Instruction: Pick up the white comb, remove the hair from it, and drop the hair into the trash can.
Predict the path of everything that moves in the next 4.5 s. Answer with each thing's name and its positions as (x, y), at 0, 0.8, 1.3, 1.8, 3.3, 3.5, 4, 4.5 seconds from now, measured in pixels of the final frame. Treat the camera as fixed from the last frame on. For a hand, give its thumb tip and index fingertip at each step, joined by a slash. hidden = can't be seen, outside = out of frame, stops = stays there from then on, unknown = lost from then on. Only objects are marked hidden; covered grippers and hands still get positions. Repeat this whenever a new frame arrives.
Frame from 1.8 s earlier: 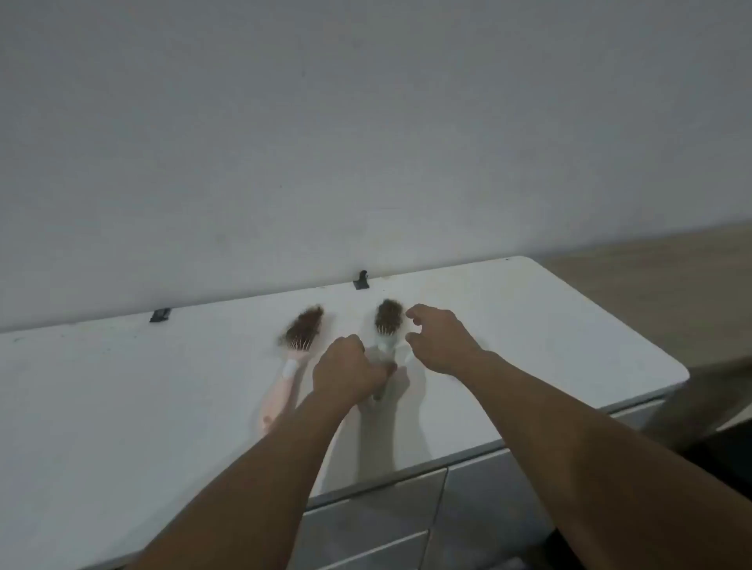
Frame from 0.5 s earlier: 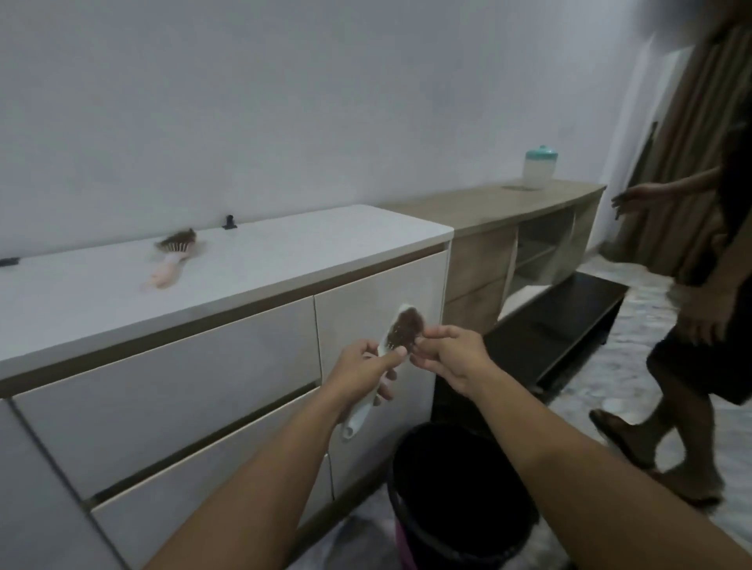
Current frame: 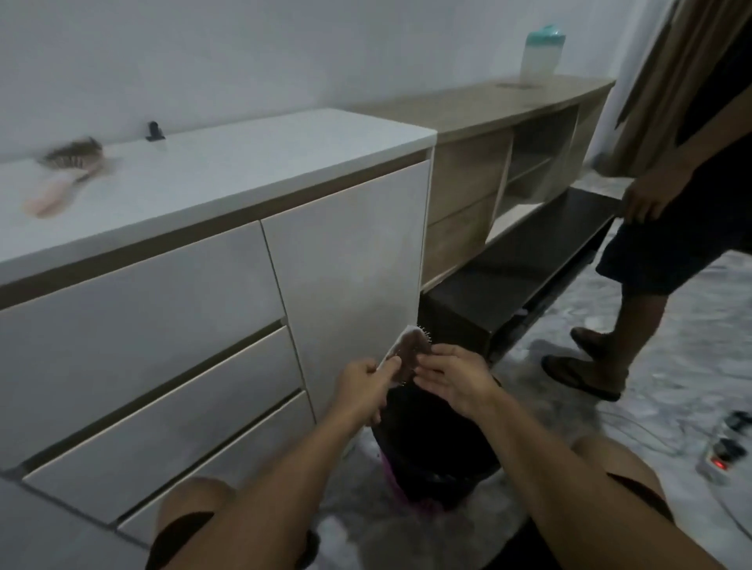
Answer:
white comb: (391, 360) (389, 390) (388, 392) (385, 389) (393, 397) (389, 403) stops
brown hair clump: (409, 350) (415, 377) (416, 381) (414, 374) (422, 385) (415, 390) (422, 392) (428, 397)
left hand: (396, 356)/(393, 381) (408, 380)/(396, 414) (407, 382)/(396, 415) (401, 377)/(395, 408) (403, 397)/(402, 419) (401, 400)/(398, 422) (406, 402)/(399, 425) (400, 397)/(399, 422)
right hand: (415, 359)/(420, 350) (436, 359)/(435, 359) (432, 363)/(425, 360) (435, 367)/(438, 361) (440, 385)/(442, 374) (416, 380)/(424, 374) (431, 390)/(433, 376) (458, 395)/(445, 386)

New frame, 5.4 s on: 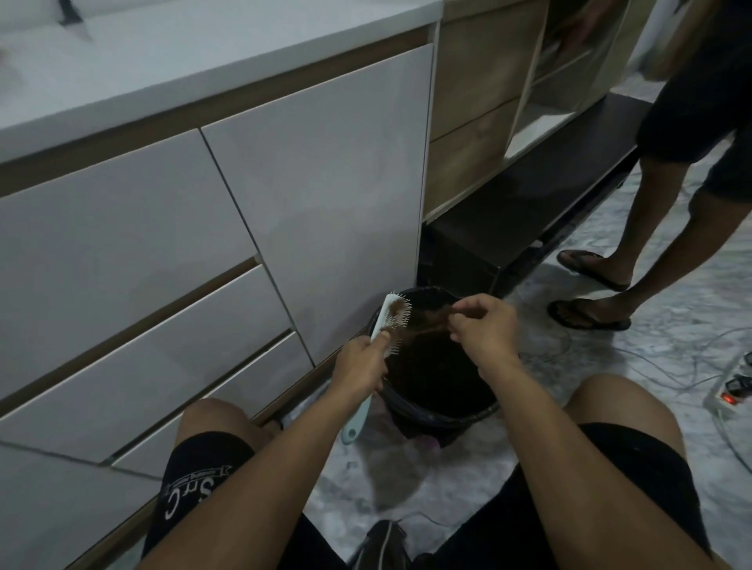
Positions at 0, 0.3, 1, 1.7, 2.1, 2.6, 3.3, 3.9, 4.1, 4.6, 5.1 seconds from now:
white comb: (375, 353) (383, 354) (387, 351) (383, 332) (390, 349) (390, 354) (372, 341) (381, 345) (360, 339) (365, 341) (386, 342)
brown hair clump: (423, 324) (417, 335) (423, 332) (417, 329) (418, 327) (422, 357) (423, 350) (422, 348) (425, 347) (457, 361) (447, 359)
small brown hair tuft: (397, 307) (408, 304) (411, 297) (398, 286) (416, 293) (404, 301) (388, 292) (394, 293) (364, 284) (374, 285) (402, 286)
left hand: (386, 329)/(389, 355) (397, 324)/(400, 348) (397, 318)/(406, 345) (391, 302)/(396, 331) (400, 311)/(408, 338) (387, 317)/(401, 343) (373, 306)/(385, 337) (377, 309)/(392, 338) (352, 304)/(368, 329) (361, 304)/(376, 325) (387, 303)/(397, 331)
right hand: (452, 315)/(450, 306) (417, 335)/(419, 317) (403, 350)/(418, 305) (426, 334)/(425, 333) (416, 329)/(417, 307) (416, 349)/(416, 346) (434, 356)/(430, 352) (423, 342)/(419, 340) (439, 347)/(433, 347) (475, 352)/(468, 357) (446, 336)/(447, 331)

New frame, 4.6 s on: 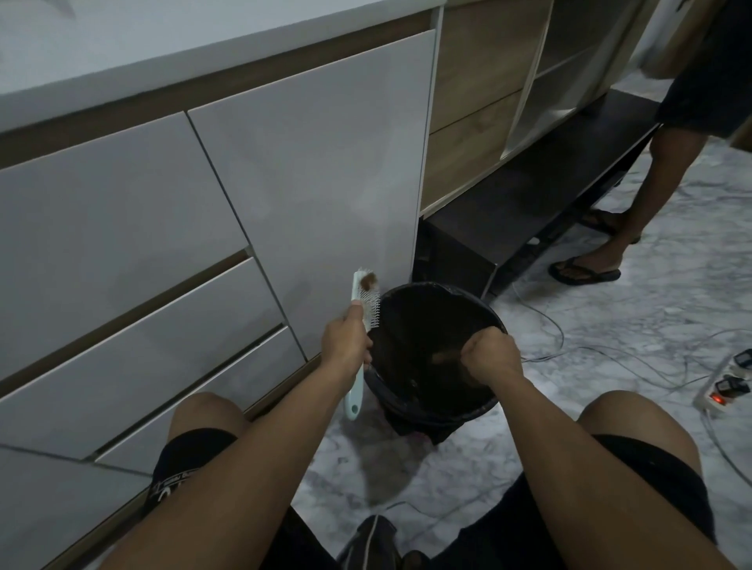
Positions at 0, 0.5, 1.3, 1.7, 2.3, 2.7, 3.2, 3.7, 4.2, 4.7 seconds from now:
white comb: (358, 338) (380, 339) (401, 354) (391, 352) (376, 351) (377, 354) (396, 353) (394, 356) (391, 350) (371, 346)
small brown hair tuft: (369, 281) (398, 282) (434, 305) (456, 305) (451, 322) (444, 328) hidden hidden hidden hidden
left hand: (355, 300)/(370, 322) (382, 300)/(392, 328) (409, 324)/(413, 348) (399, 326)/(400, 350) (379, 322)/(386, 350) (390, 332)/(386, 354) (401, 363)/(408, 355) (402, 368)/(408, 354) (395, 362)/(397, 350) (381, 361)/(384, 352)
right hand: (471, 350)/(464, 355) (441, 334)/(443, 329) (422, 311)/(425, 292) (459, 301)/(456, 296) (459, 320)/(453, 318) (467, 332)/(464, 308) (407, 327)/(430, 301) (430, 301)/(425, 299) (435, 299)/(429, 304) (418, 307)/(419, 306)

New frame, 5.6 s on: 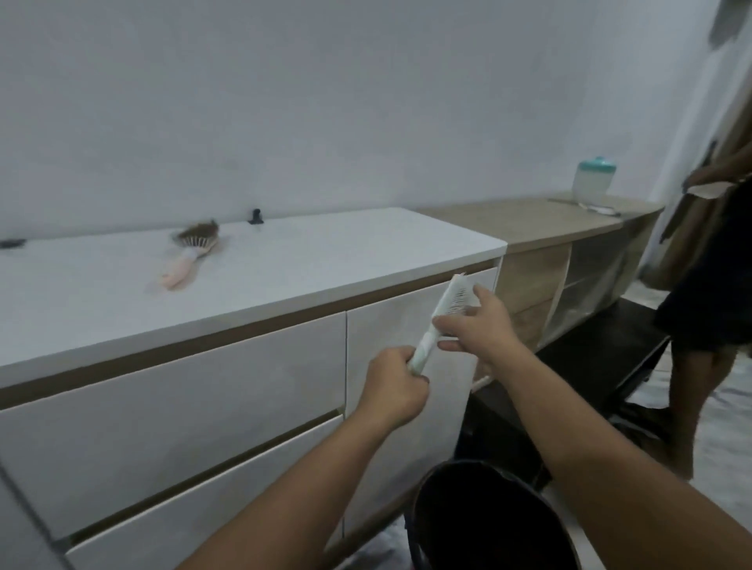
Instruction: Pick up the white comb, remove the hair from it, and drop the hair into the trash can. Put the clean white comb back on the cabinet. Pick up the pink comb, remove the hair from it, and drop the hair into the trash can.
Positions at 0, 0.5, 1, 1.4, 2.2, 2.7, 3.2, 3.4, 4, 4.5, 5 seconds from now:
white comb: (429, 341) (341, 242) (314, 256) (304, 249) stops
pink comb: (188, 259) (188, 259) (188, 259) (188, 259) (196, 255) (217, 225) (347, 246) (394, 277) (444, 429) (463, 519) (473, 532)
thick brown hair clump: (197, 232) (197, 232) (197, 232) (197, 232) (202, 227) (247, 170) (375, 183) (422, 218) (465, 381) (480, 473) (496, 487)
left hand: (421, 374)/(427, 364) (338, 267)/(325, 265) (316, 256)/(295, 259) (296, 247)/(275, 241) (183, 255)/(175, 267) (215, 255)/(207, 242) (354, 245)/(350, 261) (403, 278)/(401, 286) (466, 432)/(463, 429) (471, 515)/(476, 519) (485, 527)/(490, 532)
right hand: (433, 323)/(457, 296) (336, 217)/(350, 196) (309, 226)/(312, 225) (304, 226)/(313, 217) (202, 238)/(203, 234) (215, 186)/(225, 192) (358, 217)/(355, 211) (407, 249)/(402, 247) (474, 409)/(477, 397) (488, 489)/(489, 475) (504, 475)/(505, 460)

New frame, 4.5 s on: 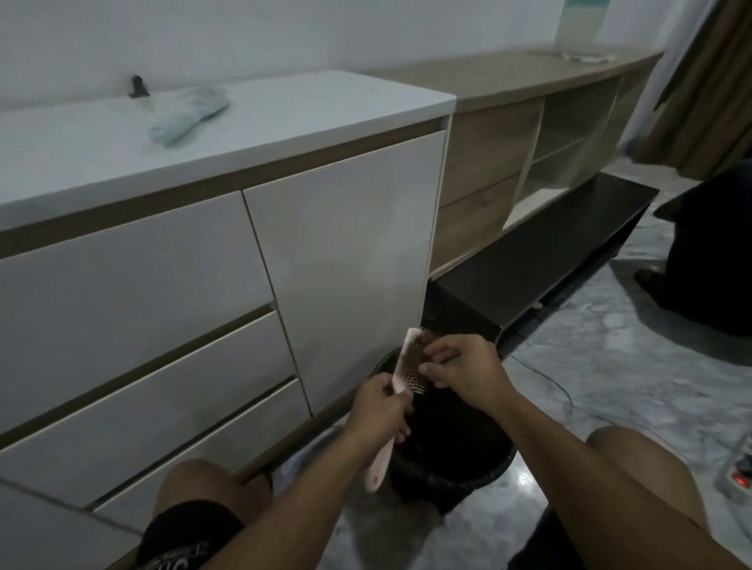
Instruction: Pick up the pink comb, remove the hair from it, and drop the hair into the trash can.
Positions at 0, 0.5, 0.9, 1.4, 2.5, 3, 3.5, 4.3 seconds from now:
pink comb: (398, 397) (408, 407) (404, 415) (404, 415) (396, 416) (396, 414) (394, 408) (394, 406)
thick brown hair clump: (419, 355) (435, 367) (439, 368) (438, 381) (436, 374) (430, 376) (431, 381) (432, 384)
left hand: (405, 394)/(408, 397) (418, 402)/(422, 406) (410, 410)/(415, 415) (413, 414)/(416, 417) (407, 409)/(410, 413) (406, 404)/(409, 408) (402, 402)/(404, 405) (403, 398)/(405, 403)
right hand: (422, 369)/(425, 356) (439, 355)/(443, 341) (462, 349)/(461, 344) (447, 350)/(445, 342) (453, 353)/(447, 343) (442, 371)/(438, 358) (428, 365)/(440, 375) (424, 374)/(426, 347)

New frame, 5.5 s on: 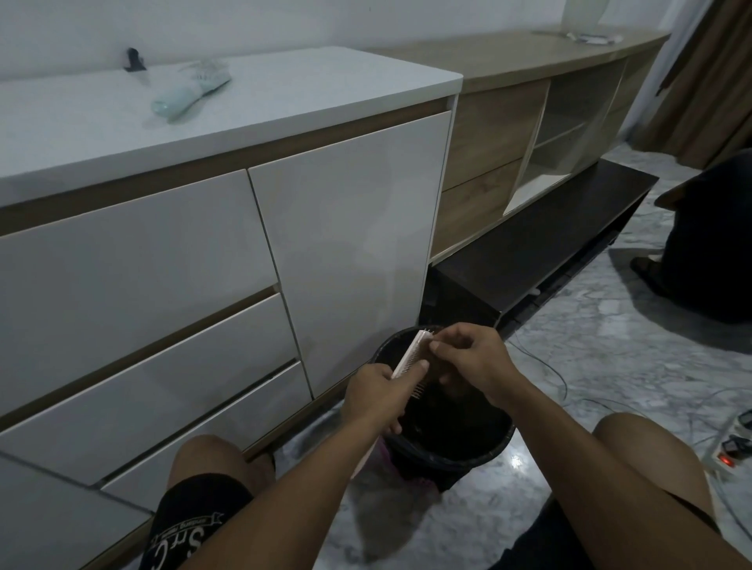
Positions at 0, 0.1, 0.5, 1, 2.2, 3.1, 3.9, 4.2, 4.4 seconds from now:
pink comb: (396, 380) (396, 381) (389, 384) (390, 387) (393, 392) (394, 388) (398, 366) (381, 365) (386, 363)
thick brown hair clump: (436, 364) (436, 365) (433, 358) (433, 359) (457, 351) (442, 384) (432, 393) (436, 417) hidden
left hand: (427, 361)/(405, 393) (418, 363)/(402, 397) (413, 357)/(402, 392) (404, 363)/(402, 390) (389, 375)/(390, 388) (393, 376)/(393, 384) (392, 364)/(401, 366) (379, 364)/(386, 367) (388, 372)/(392, 367)
right hand: (434, 344)/(431, 342) (440, 341)/(439, 340) (427, 368)/(415, 336) (421, 369)/(415, 338) (456, 340)/(456, 335) (441, 381)/(441, 368) (424, 362)/(419, 367) (433, 382)/(424, 383) (432, 378)/(424, 370)

